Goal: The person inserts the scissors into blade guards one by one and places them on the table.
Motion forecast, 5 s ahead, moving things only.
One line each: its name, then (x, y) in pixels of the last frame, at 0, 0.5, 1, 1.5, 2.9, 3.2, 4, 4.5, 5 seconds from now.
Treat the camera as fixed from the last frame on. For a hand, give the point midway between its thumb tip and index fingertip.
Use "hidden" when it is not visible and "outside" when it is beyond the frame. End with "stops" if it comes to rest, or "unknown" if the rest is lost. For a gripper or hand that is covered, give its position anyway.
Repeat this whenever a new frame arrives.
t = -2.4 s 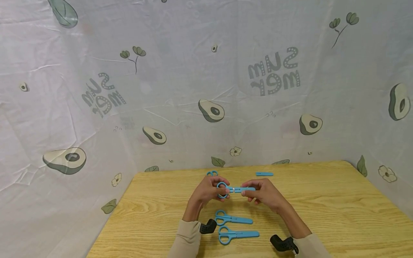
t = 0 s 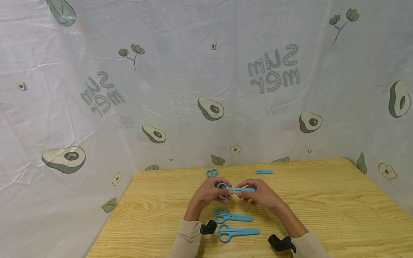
small blue-handled scissors: (230, 191) (229, 190) (226, 192) (225, 193) (222, 202) stops
blue plastic blade guard: (245, 190) (244, 190) (241, 192) (240, 195) (236, 202) stops
left hand: (236, 190) (234, 190) (231, 191) (228, 192) (221, 195) (220, 195) (214, 193) (210, 192) (206, 191)
right hand: (241, 190) (241, 191) (245, 192) (247, 195) (247, 202) (248, 202) (258, 201) (268, 198) (269, 197)

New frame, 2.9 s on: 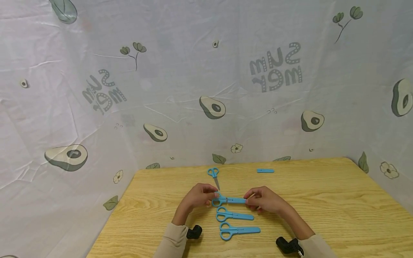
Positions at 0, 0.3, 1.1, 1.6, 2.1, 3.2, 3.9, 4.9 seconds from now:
small blue-handled scissors: (215, 178) (215, 178) (215, 178) (215, 178) (215, 178) (215, 178) (215, 178) (227, 176)
left hand: (222, 193) (222, 194) (215, 192) (211, 191) (207, 189) (203, 186) (211, 179) (233, 178)
right hand: (248, 201) (249, 201) (259, 199) (270, 197) (271, 196) (276, 191) (273, 183) (267, 177)

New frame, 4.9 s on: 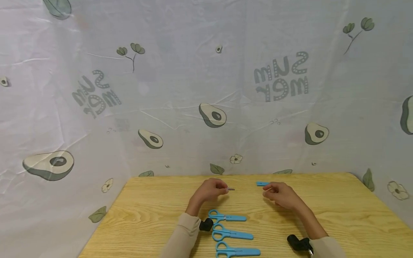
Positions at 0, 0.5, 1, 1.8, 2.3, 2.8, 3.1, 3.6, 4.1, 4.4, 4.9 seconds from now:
small blue-handled scissors: (226, 189) (222, 187) (218, 187) stops
left hand: (232, 191) (228, 185) (212, 182) (204, 184) (210, 182) (213, 177) (214, 178) (215, 182) (218, 185) stops
right hand: (267, 191) (272, 189) (279, 189) (287, 188) (279, 184) (273, 180) (269, 181) (268, 185) (266, 185) (264, 188) (261, 189)

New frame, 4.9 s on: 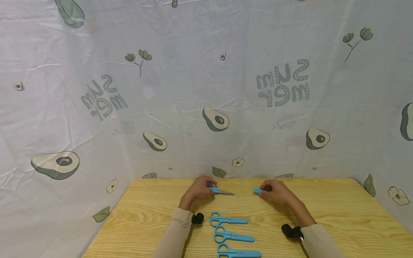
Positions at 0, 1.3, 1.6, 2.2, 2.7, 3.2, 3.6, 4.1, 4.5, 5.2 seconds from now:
small blue-handled scissors: (218, 191) (203, 197) (198, 199) (193, 202) (191, 203) (194, 203) (199, 204) (205, 204) (210, 205) (221, 205)
blue plastic blade guard: (261, 191) (273, 203) (279, 208) (284, 215) (286, 217) (284, 217) (280, 217) (274, 216) (269, 215) (262, 211)
left hand: (220, 191) (204, 194) (200, 197) (194, 201) (192, 201) (195, 202) (200, 202) (206, 201) (211, 202) (221, 202)
right hand: (263, 193) (272, 203) (277, 208) (283, 214) (284, 216) (283, 217) (279, 217) (273, 215) (268, 214) (262, 210)

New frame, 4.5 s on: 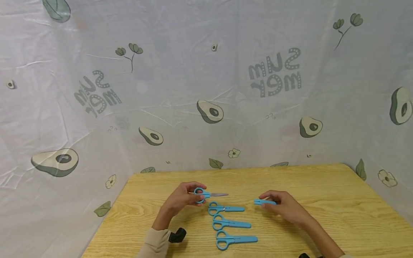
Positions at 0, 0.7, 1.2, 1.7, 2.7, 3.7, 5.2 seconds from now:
small blue-handled scissors: (208, 195) (218, 195) (222, 195) (220, 193) (223, 193) stops
blue plastic blade guard: (265, 202) (258, 199) (255, 196) (249, 194) (241, 193) (246, 194) (245, 194)
left hand: (208, 192) (219, 192) (223, 192) (222, 191) (224, 190) (229, 190) (227, 192)
right hand: (264, 201) (258, 198) (255, 195) (249, 193) (241, 192) (246, 193) (245, 195)

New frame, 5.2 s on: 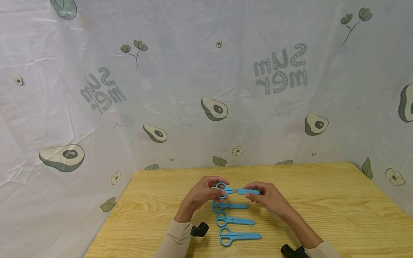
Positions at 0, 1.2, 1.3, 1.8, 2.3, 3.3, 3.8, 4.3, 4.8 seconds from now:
blue plastic blade guard: (248, 191) (249, 194) (249, 194) (248, 195) (245, 193) (242, 198) (242, 197) (240, 194) (239, 189)

